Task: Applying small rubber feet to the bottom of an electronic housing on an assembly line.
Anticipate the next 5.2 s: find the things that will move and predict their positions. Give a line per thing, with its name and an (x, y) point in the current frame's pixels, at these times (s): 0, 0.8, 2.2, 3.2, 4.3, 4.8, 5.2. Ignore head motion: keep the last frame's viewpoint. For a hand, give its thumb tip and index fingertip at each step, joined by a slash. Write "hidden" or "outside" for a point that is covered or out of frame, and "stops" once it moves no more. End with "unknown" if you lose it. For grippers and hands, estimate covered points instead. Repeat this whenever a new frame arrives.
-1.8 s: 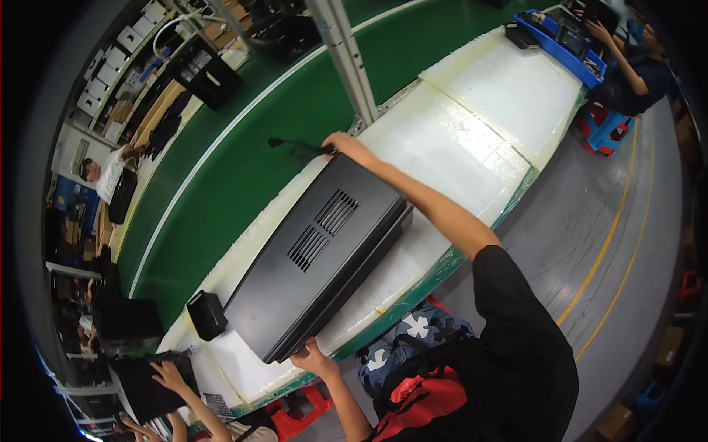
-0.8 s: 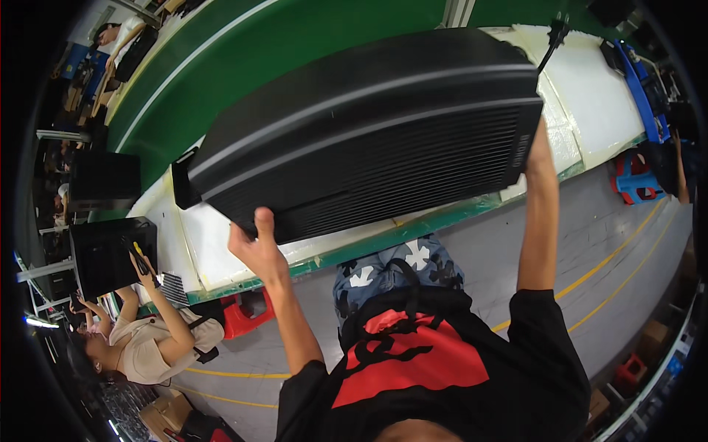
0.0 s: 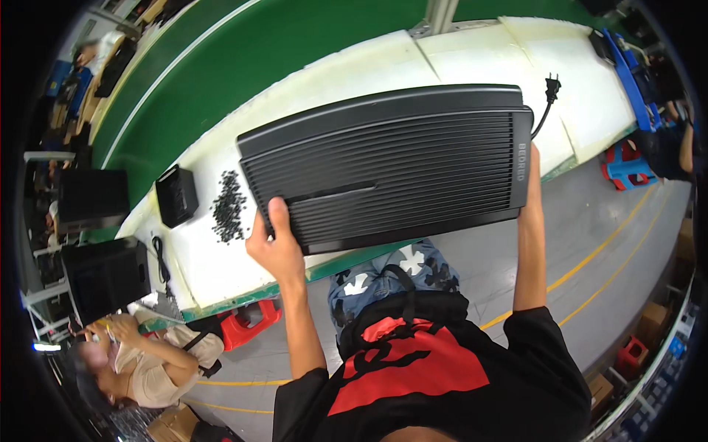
black electronic housing with power cord: (385, 171) (404, 203) (423, 260) outside outside (164, 101) (164, 101)
left hand: (274, 200)/(275, 197) (285, 266)/(291, 246) (301, 244)/(299, 227) (359, 135)/(388, 143) (263, 226)/(258, 222) (246, 243)/(221, 237) (237, 236)/(231, 234)
right hand: (515, 137)/(502, 140) (534, 136)/(515, 128) (598, 214)/(567, 194) unknown

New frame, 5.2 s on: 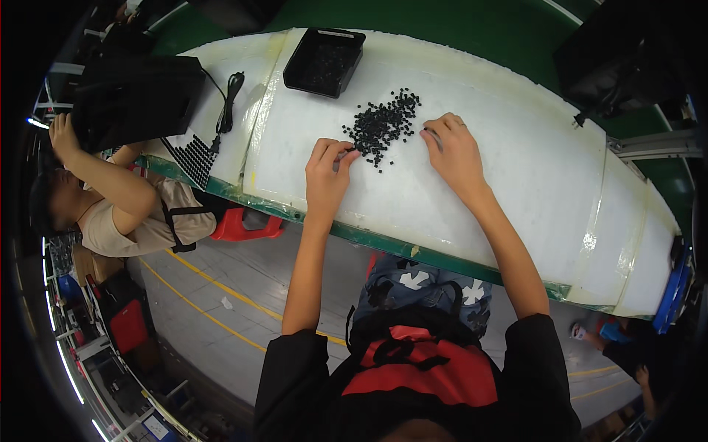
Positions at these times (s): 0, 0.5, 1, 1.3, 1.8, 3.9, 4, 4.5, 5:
left hand: (355, 154)/(350, 146) (356, 156)/(353, 151) (349, 154)/(345, 151) (353, 158)/(347, 154) (350, 160)/(346, 154) (378, 162)/(368, 148) (375, 160)/(367, 148) (391, 165)/(390, 157) (371, 167)/(370, 162)
right hand: (428, 133)/(429, 129) (409, 138)/(411, 133) (414, 136)/(413, 129) (414, 139)/(412, 130) (419, 139)/(417, 132) (404, 141)/(408, 128) (407, 139)/(409, 130) (409, 130)/(413, 129) (409, 129)/(410, 125)

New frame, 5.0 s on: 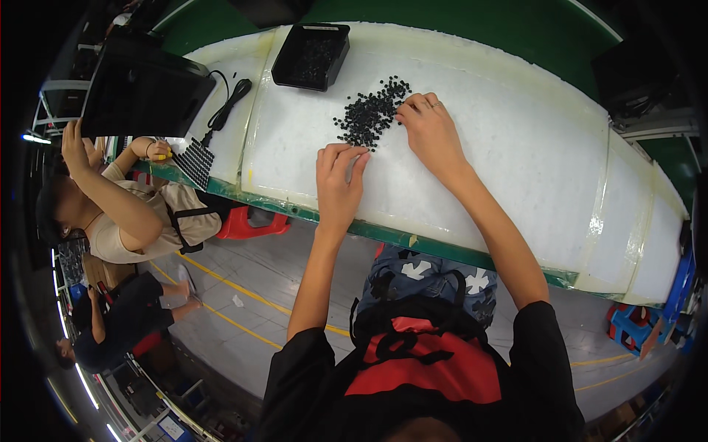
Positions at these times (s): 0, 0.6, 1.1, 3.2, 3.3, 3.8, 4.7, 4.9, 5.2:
pile of small black rubber feet: (372, 113) (372, 113) (372, 113) (365, 119) (370, 116) (358, 107) (382, 112) (375, 114) (375, 117)
left hand: (366, 159)/(364, 153) (301, 67)/(281, 53) (321, 74)/(271, 43) (349, 126)/(336, 110) (350, 125)/(337, 109) (361, 115)/(347, 99) (383, 124)/(376, 96) (379, 144)/(379, 108) (390, 139)/(389, 101)
right hand: (402, 118)/(403, 114) (403, 114)/(407, 108) (402, 113)/(404, 110) (367, 101)/(360, 87) (393, 81)/(391, 64) (365, 105)/(356, 86) (398, 94)/(382, 77) stops

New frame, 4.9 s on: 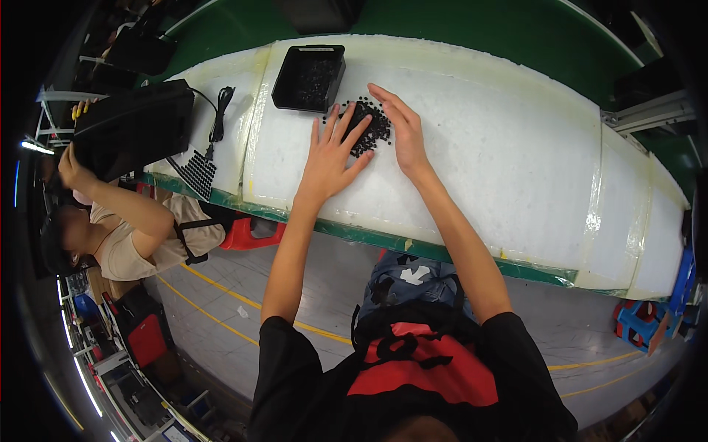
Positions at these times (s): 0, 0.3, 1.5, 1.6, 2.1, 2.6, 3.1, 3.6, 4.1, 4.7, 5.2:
left hand: (373, 153)/(372, 119) (384, 148)/(381, 111) (393, 135)/(395, 114) (388, 132)/(391, 118) (393, 141)/(401, 122) (387, 131)/(392, 113) (376, 127)/(378, 111) (384, 122)/(388, 105) (389, 131)/(390, 105) (388, 127)/(386, 95) (399, 147)/(409, 117)
right hand: (388, 105)/(372, 89) (386, 106)/(369, 91) (437, 99)/(423, 78) (436, 99)/(422, 79) (426, 102)/(412, 83) (417, 98)/(408, 79) (409, 97)/(401, 81) (412, 91)/(403, 74) (413, 92)/(401, 74) (423, 91)/(409, 72) (435, 91)/(420, 68)

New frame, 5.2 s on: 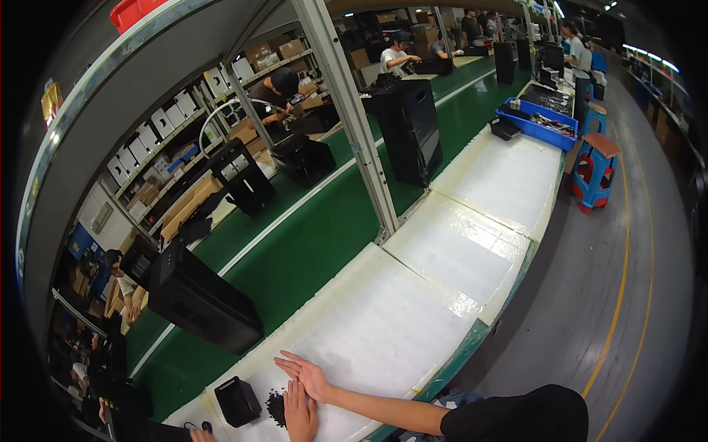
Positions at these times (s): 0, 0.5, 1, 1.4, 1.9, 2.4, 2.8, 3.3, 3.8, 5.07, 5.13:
left hand: (313, 402)/(300, 383) (299, 398)/(293, 382) (304, 403)/(298, 386) (309, 396)/(301, 376) (340, 430)/(323, 411) (313, 437)/(285, 435) (304, 429)/(278, 427) (311, 424)/(282, 429) (324, 430)/(303, 423) (324, 424)/(299, 416) (323, 424)/(299, 417)
right hand: (296, 358)/(281, 352) (299, 353)/(284, 346) (299, 357)/(285, 349) (307, 346)/(292, 339) stops

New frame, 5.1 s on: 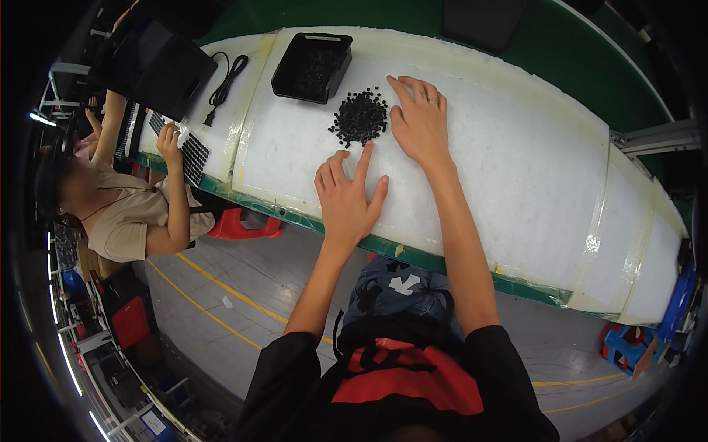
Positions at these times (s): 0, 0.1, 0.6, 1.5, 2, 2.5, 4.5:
black electronic housing with power cord: (153, 64) (153, 64) (153, 64) (153, 64) (153, 64) (153, 64) (138, 227)
left hand: (384, 180)/(370, 146) (384, 180)/(369, 146) (383, 178)/(367, 145) (382, 177)/(366, 143) (383, 177)/(365, 145) (303, 184)/(301, 167) unknown
right hand: (400, 108)/(389, 84) (399, 107)/(386, 84) (400, 109)/(383, 86) (395, 108)/(379, 81) (402, 128)/(393, 96) (416, 120)/(408, 87) (325, 61)/(338, 71)

